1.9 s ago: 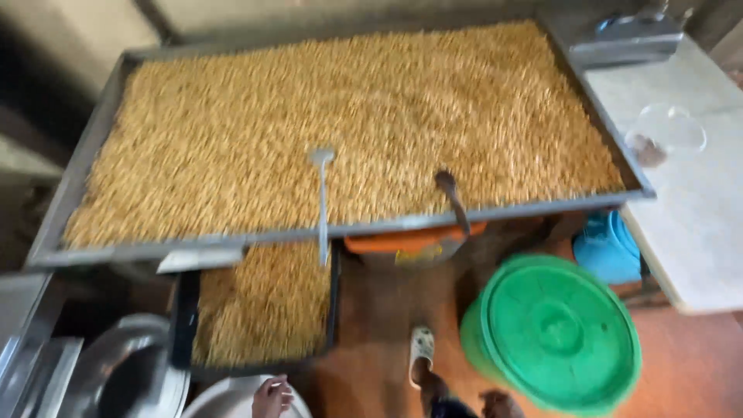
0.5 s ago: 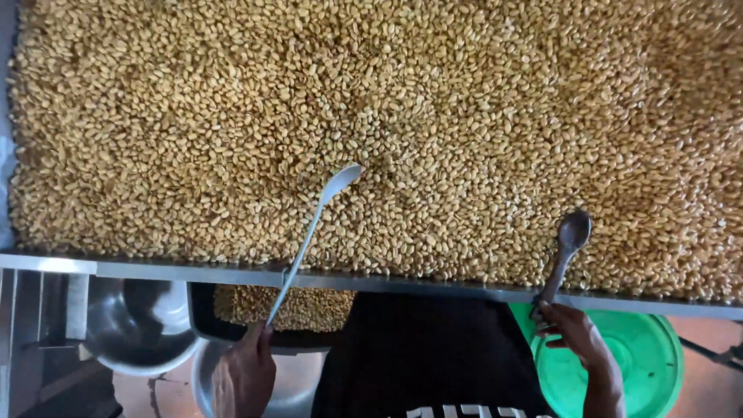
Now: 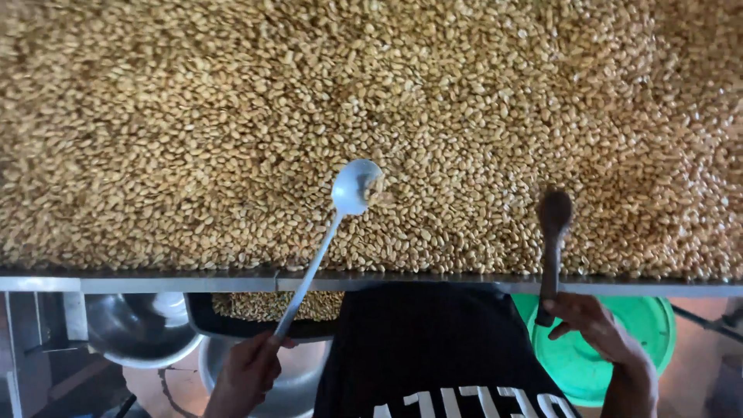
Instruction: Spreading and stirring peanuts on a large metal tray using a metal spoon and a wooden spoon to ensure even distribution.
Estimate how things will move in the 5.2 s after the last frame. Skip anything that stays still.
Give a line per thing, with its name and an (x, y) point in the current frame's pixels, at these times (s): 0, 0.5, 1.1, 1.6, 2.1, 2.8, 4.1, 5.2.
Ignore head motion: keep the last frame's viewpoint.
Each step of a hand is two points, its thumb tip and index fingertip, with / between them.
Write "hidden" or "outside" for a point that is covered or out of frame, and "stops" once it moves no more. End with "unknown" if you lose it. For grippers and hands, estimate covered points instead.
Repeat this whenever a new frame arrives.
long metal spoon: (329, 236) (323, 227) (338, 230) (337, 230) (340, 226) (340, 225) (353, 225) (364, 233)
dark wooden spoon: (551, 253) (463, 233) (437, 228) (436, 226) (450, 222) (434, 228) (486, 228) (466, 243)
left hand: (276, 336)/(293, 348) (265, 344)/(265, 331) (282, 336)/(282, 338) (284, 329)/(288, 334) (284, 322)/(295, 323) (280, 317)/(287, 325) (295, 323)/(308, 320) (304, 321)/(308, 327)
right hand: (548, 306)/(539, 318) (499, 276)/(511, 296) (468, 257)/(487, 282) (466, 256)/(476, 275) (478, 255)/(487, 277) (458, 252)/(467, 277) (510, 266)/(527, 300) (487, 273)/(501, 304)

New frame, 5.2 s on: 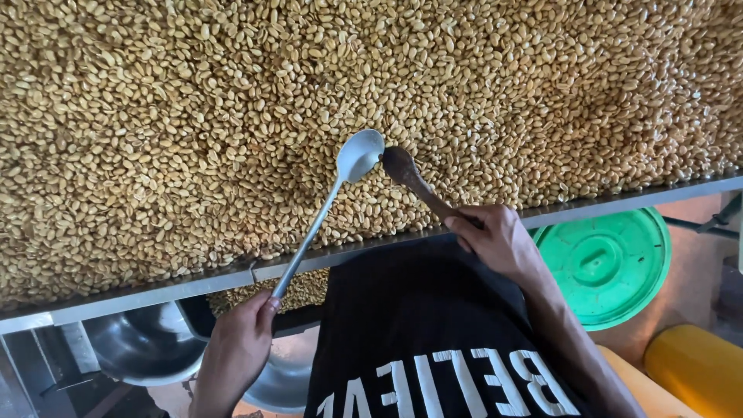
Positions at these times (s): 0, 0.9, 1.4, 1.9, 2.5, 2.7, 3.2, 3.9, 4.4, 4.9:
long metal spoon: (326, 207) (378, 199) (466, 232) (530, 255) (530, 268) (524, 273) (594, 274) (525, 279) (444, 220) (274, 171)
dark wooden spoon: (426, 194) (513, 187) (622, 368) (566, 329) (617, 356) (650, 365) (737, 381) (619, 377) outside (689, 237)
green bucket lid: (596, 260) (596, 260) (596, 260) (572, 249) (612, 264) (634, 269) (682, 268) (602, 258) stops
dark reject peanut: hidden (425, 153) (517, 199) (578, 230) (565, 237) (560, 244) hidden hidden hidden hidden
left hand: (273, 307)/(280, 312) (309, 284)/(327, 285) unknown
right hand: (449, 220)/(468, 248) (550, 236)/(539, 250) (604, 355)/(597, 347) (561, 327)/(554, 317) (615, 353)/(623, 355) (653, 360)/(656, 366) outside (633, 367)/(611, 369) (710, 354)/(696, 350) (655, 265)/(638, 257)

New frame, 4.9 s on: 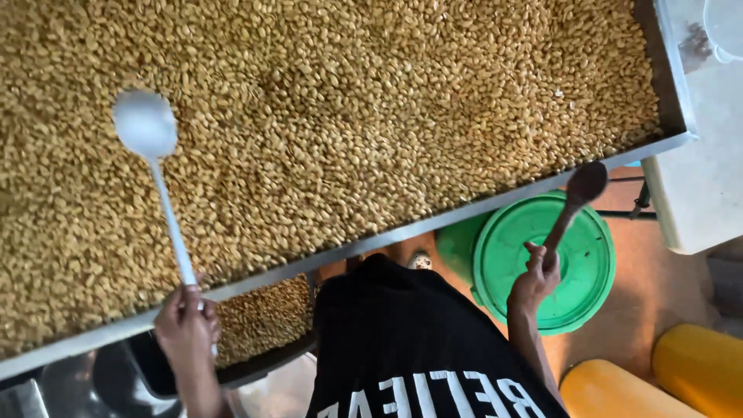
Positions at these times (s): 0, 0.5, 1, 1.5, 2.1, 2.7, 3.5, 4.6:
long metal spoon: (166, 203) (314, 139) (303, 87) (340, 110) (332, 113) (356, 106) (359, 122) outside
dark wooden spoon: (567, 217) (522, 158) (415, 125) (426, 113) (424, 105) (420, 110) (447, 109) (679, 166)
left hand: (196, 287)/(205, 274) (277, 232)/(281, 230) (282, 191)/(286, 191) (303, 192)/(309, 202) (299, 204)/(302, 204) (321, 192)/(325, 195) (326, 200)/(339, 201) outside/(657, 13)
right hand: (545, 248)/(533, 244) (510, 188)/(504, 190) (427, 185)/(426, 156) (434, 153)/(433, 140) (438, 141)/(433, 130) (432, 142)/(425, 134) (459, 149)/(453, 139) (652, 199)/(657, 186)

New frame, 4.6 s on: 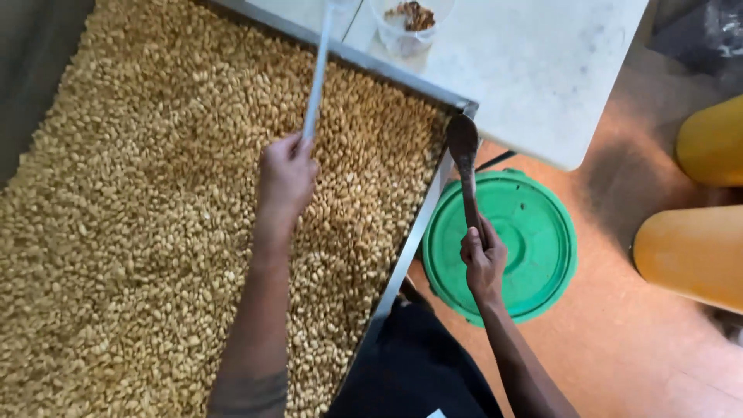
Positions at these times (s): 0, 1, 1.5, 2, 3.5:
long metal spoon: (322, 58) (236, 288) (230, 112) (133, 239) (204, 397)
dark wooden spoon: (468, 183) (447, 102) (444, 97) (441, 99) (434, 108)
spread of golden peanuts: (192, 226) (199, 240) (180, 249) (210, 247) (223, 279)
left hand: (306, 143)/(316, 143) (252, 371)/(236, 361) (247, 198)/(232, 192) (159, 314)/(147, 312) outside
right hand: (474, 230)/(470, 211) (440, 150)/(448, 133) (437, 147)/(446, 130) (435, 147)/(440, 139) (436, 154)/(438, 134)

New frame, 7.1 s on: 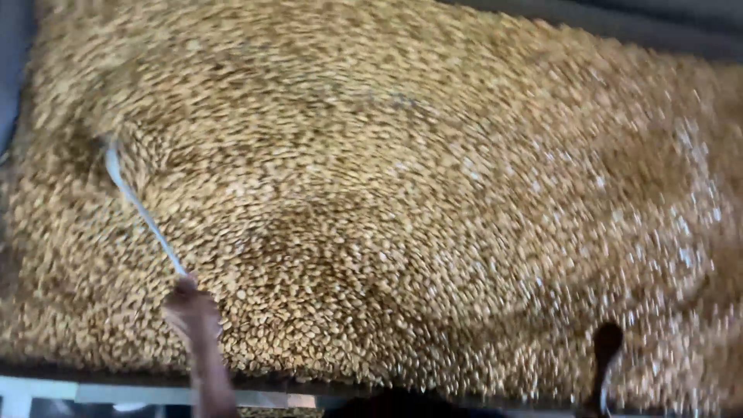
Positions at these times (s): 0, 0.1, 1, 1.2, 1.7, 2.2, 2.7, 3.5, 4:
long metal spoon: (137, 206) (198, 201) (645, 261) (641, 290) (378, 240) (112, 282) (217, 314) (577, 366) (318, 356)
dark wooden spoon: hidden (593, 363) outside outside (632, 375) (616, 383) outside outside (616, 356)
spread of golden peanuts: (371, 203) (400, 200) (472, 234) (468, 245) (434, 256) (372, 250) (387, 261) (446, 294) (381, 295)
left hand: (179, 280)/(201, 283) (240, 279)/(250, 271) (607, 311)/(602, 308) (580, 323)/(573, 320) (312, 302)/(307, 300) (53, 372)/(49, 369) (140, 395)/(106, 405) (501, 367)/(509, 357) outside/(241, 411)

